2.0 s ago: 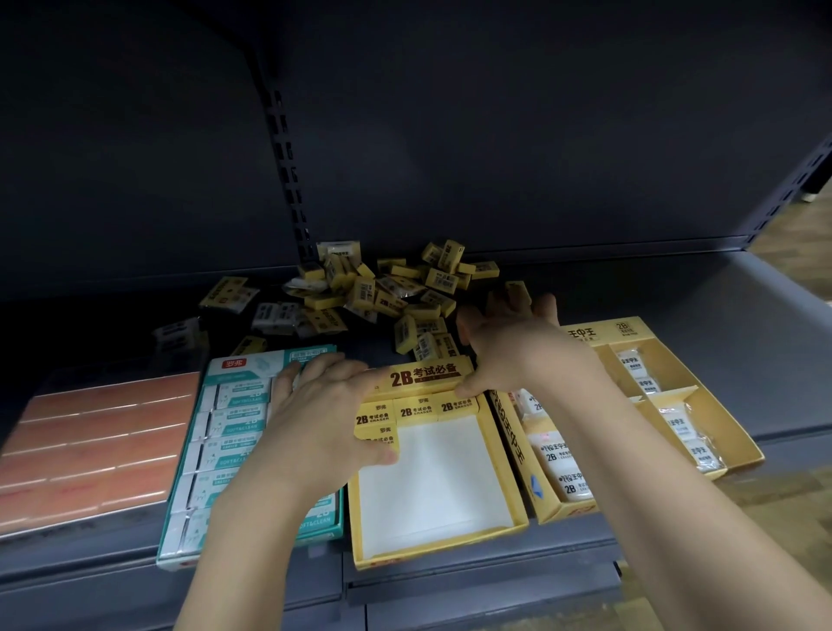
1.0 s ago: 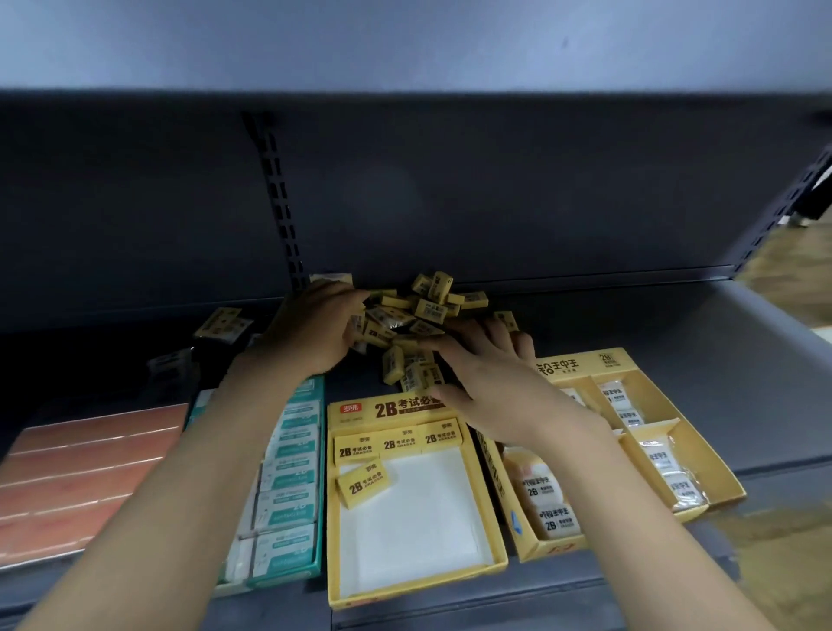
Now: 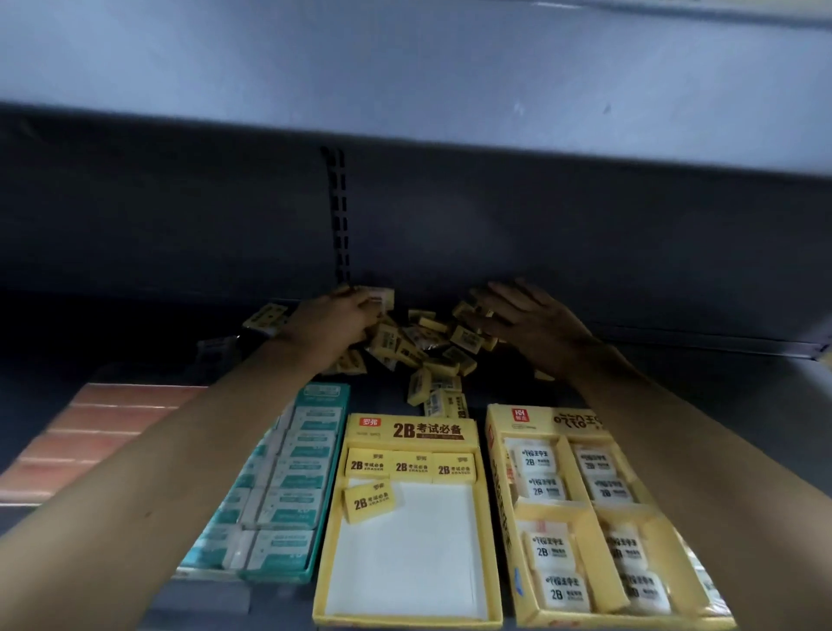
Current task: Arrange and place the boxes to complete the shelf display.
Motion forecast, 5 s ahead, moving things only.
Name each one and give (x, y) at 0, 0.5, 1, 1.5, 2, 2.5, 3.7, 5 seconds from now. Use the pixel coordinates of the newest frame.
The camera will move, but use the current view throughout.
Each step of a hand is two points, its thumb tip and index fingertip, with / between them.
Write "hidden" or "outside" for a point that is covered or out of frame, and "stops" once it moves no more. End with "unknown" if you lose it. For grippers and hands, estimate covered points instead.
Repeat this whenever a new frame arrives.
yellow 2B eraser: hidden hidden (365, 323) (353, 388) (343, 464) (356, 479) (414, 499) (411, 494)
yellow 2B eraser: hidden (475, 314) (452, 297) (411, 388) (425, 450) (449, 451) (466, 444) (461, 495)
left hand: (360, 320)/(381, 296) (348, 326)/(358, 320) (355, 334)/(357, 305) (355, 400)/(360, 371) (358, 483)/(353, 455) (371, 509)/(381, 456) (446, 491)/(438, 454) (437, 528)/(434, 433)
right hand: (528, 341)/(485, 319) (500, 322)/(496, 322) (455, 300)/(450, 279) (393, 392)/(388, 371) (421, 465)/(405, 428) (432, 476)/(430, 446) (452, 450)/(448, 424) (437, 476)/(422, 457)

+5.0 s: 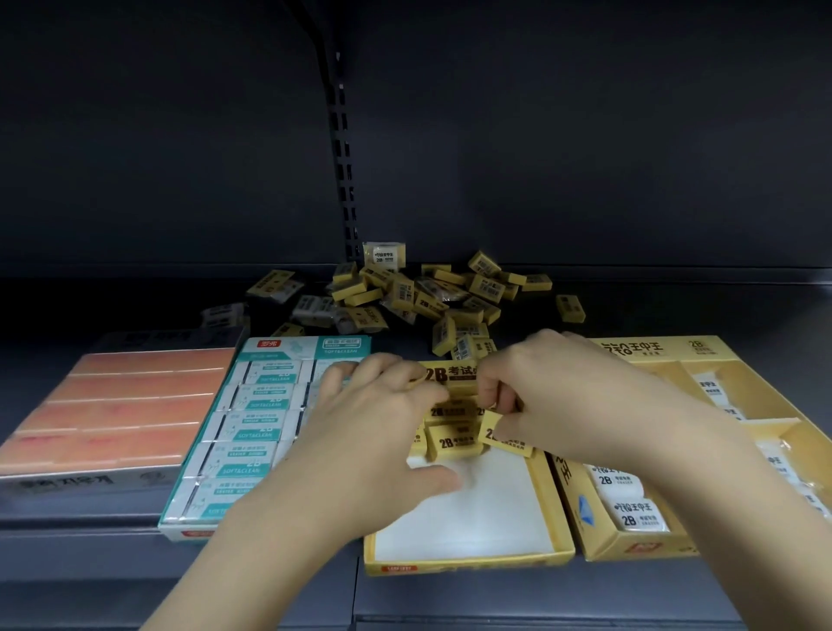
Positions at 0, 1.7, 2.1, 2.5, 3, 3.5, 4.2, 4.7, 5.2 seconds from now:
yellow 2B eraser: hidden hidden hidden (418, 309) (413, 284) (409, 310) (399, 346) (410, 370) (419, 461)
yellow 2B eraser: hidden hidden hidden hidden (487, 281) (485, 286) (473, 333) (471, 348) (475, 422)
left hand: (487, 462)/(470, 369) (429, 335)/(474, 310) (424, 345)/(426, 341) (406, 325)/(402, 317) (414, 281)/(428, 265) (429, 322)/(417, 306) (434, 365)/(412, 337) (430, 382)/(431, 366) (447, 447)/(441, 419)
right hand: (479, 412)/(460, 395) (522, 340)/(489, 327) (522, 306)/(482, 279) (508, 302)/(453, 277) (490, 292)/(464, 264) (475, 303)/(454, 259) (469, 346)/(453, 326) (468, 360)/(448, 346) (465, 430)/(462, 405)

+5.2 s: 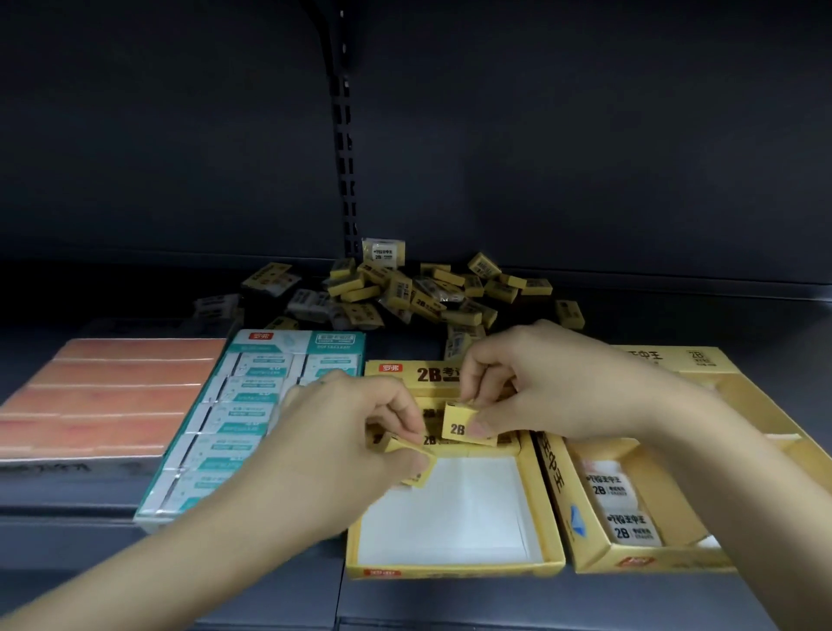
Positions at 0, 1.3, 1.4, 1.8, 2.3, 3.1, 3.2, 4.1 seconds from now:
yellow 2B eraser: (408, 462) (393, 468) stops
yellow 2B eraser: (468, 424) (447, 471) stops
yellow 2B eraser: hidden hidden hidden hidden hidden (425, 303) (424, 304) (433, 287)
yellow 2B eraser: hidden hidden hidden hidden hidden (360, 286) (353, 293) (336, 294)
left hand: (438, 448)/(433, 420) (418, 461)/(416, 404) (409, 437)/(408, 394) (390, 380)/(396, 354) (416, 295)/(422, 240) (381, 299)/(388, 245) (376, 308)/(376, 252) (342, 315)/(348, 273)
right hand: (458, 432)/(456, 406) (439, 464)/(429, 440) (443, 479)/(429, 447) (457, 412)/(439, 411) (507, 379)/(463, 349) (443, 301)/(396, 276) (431, 308)/(397, 279) (428, 312)/(407, 256)

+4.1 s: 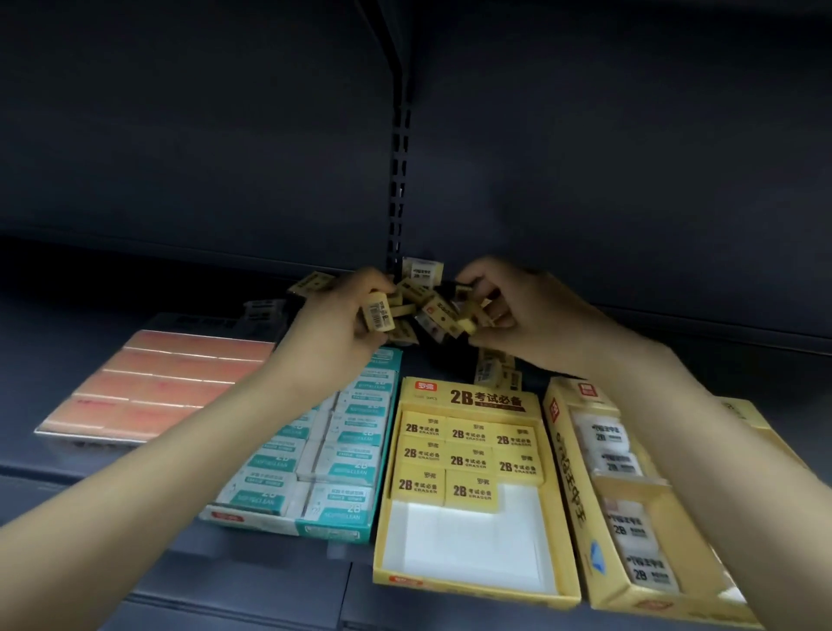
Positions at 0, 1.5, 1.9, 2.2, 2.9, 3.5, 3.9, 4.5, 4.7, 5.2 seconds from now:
yellow 2B eraser: (473, 316) (523, 499) stops
yellow 2B eraser: (378, 312) (449, 393) (432, 519) (421, 518) (416, 526) (418, 517) stops
yellow 2B eraser: hidden hidden hidden hidden hidden hidden hidden (398, 304) (388, 294) (298, 286)
left hand: (383, 333)/(393, 295) (460, 420)/(476, 374) (448, 524)/(459, 507) (446, 492)/(450, 486) (425, 458)/(427, 488) (453, 509)/(445, 474) (432, 344)/(422, 341) (395, 310)/(410, 287) (392, 293)/(407, 275) (279, 299)/(300, 288)
right hand: (466, 339)/(450, 284) (501, 487)/(497, 476) (506, 474)/(501, 472) (505, 473)/(501, 469) (505, 474)/(504, 468) (511, 474)/(512, 478) (500, 428)/(493, 446) (494, 357)/(482, 368) (460, 315)/(454, 290) (427, 295)/(377, 261)

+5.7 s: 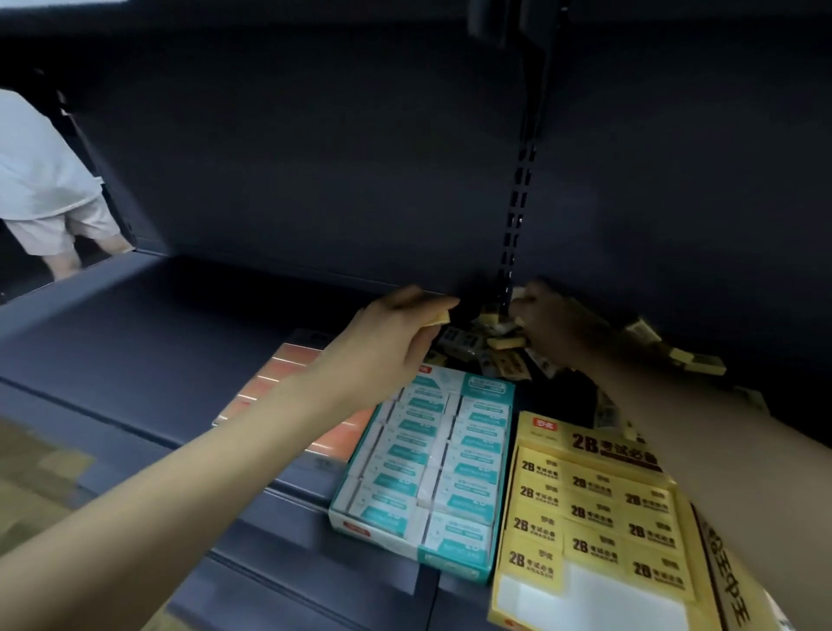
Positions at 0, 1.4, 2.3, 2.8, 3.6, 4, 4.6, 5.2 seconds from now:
yellow 2B eraser: (437, 319) (610, 599) (594, 585) stops
yellow 2B eraser: (520, 297) (701, 528) (685, 613) (658, 610) stops
yellow 2B eraser: hidden hidden hidden hidden hidden hidden (505, 336) (486, 316)
left hand: (432, 327)/(456, 300) (646, 600)/(653, 559) (586, 477)/(565, 464) (491, 452)/(494, 464) (519, 345)/(533, 321) (513, 346)/(517, 344) (485, 343)/(517, 312) (489, 322)/(500, 299)
right hand: (530, 330)/(514, 306) (671, 544)/(672, 495) (645, 590)/(635, 529) (646, 584)/(633, 550) (677, 487)/(647, 459) (685, 425)/(625, 371) (617, 359)/(586, 314) (609, 360)/(587, 314)

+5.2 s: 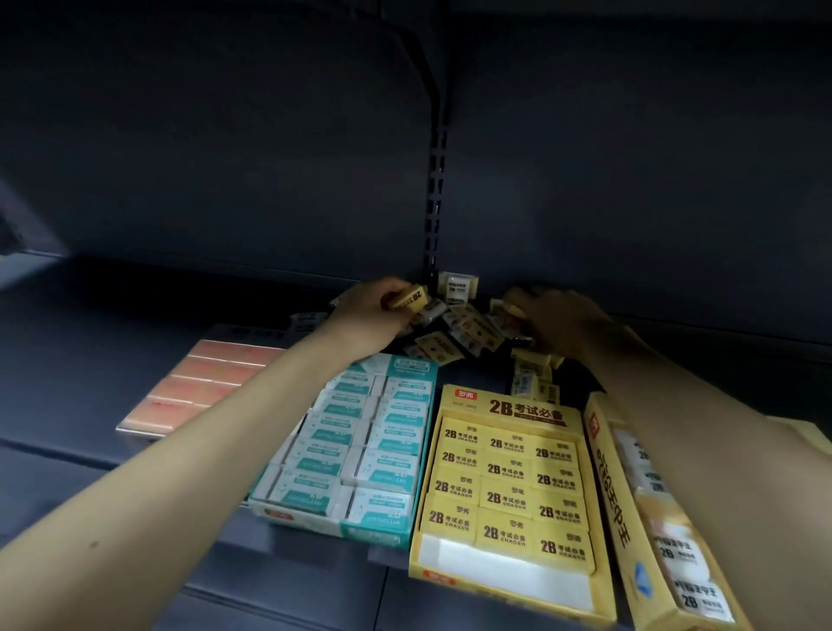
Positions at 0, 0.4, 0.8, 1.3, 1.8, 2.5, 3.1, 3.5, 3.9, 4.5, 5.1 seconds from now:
yellow 2B eraser: (410, 299) (426, 308) (452, 319) (469, 388) (465, 406) (465, 537) (453, 561) (448, 556) (446, 560) (446, 557) (445, 550)
yellow 2B eraser: (515, 311) (519, 306) (524, 299) (555, 383) (519, 457) (529, 546) (516, 575) (515, 577) (513, 577) (509, 573) (504, 570)
left hand: (411, 304)/(422, 283) (433, 324)/(450, 295) (463, 303)/(451, 291) (466, 372)/(482, 353) (467, 428)/(480, 378) (464, 549)/(496, 517) (478, 556)/(469, 557) (471, 520)/(479, 535) (464, 532)/(469, 547) (474, 600)/(492, 512) (476, 555)/(495, 505)
right hand: (527, 336)/(507, 294) (527, 332)/(510, 293) (525, 308)/(517, 290) (552, 391)/(545, 380) (524, 456)/(498, 418) (526, 568)/(506, 523) (511, 554)/(502, 554) (512, 548)/(515, 564) (514, 549)/(511, 559) (511, 549)/(502, 550) (481, 537)/(501, 540)

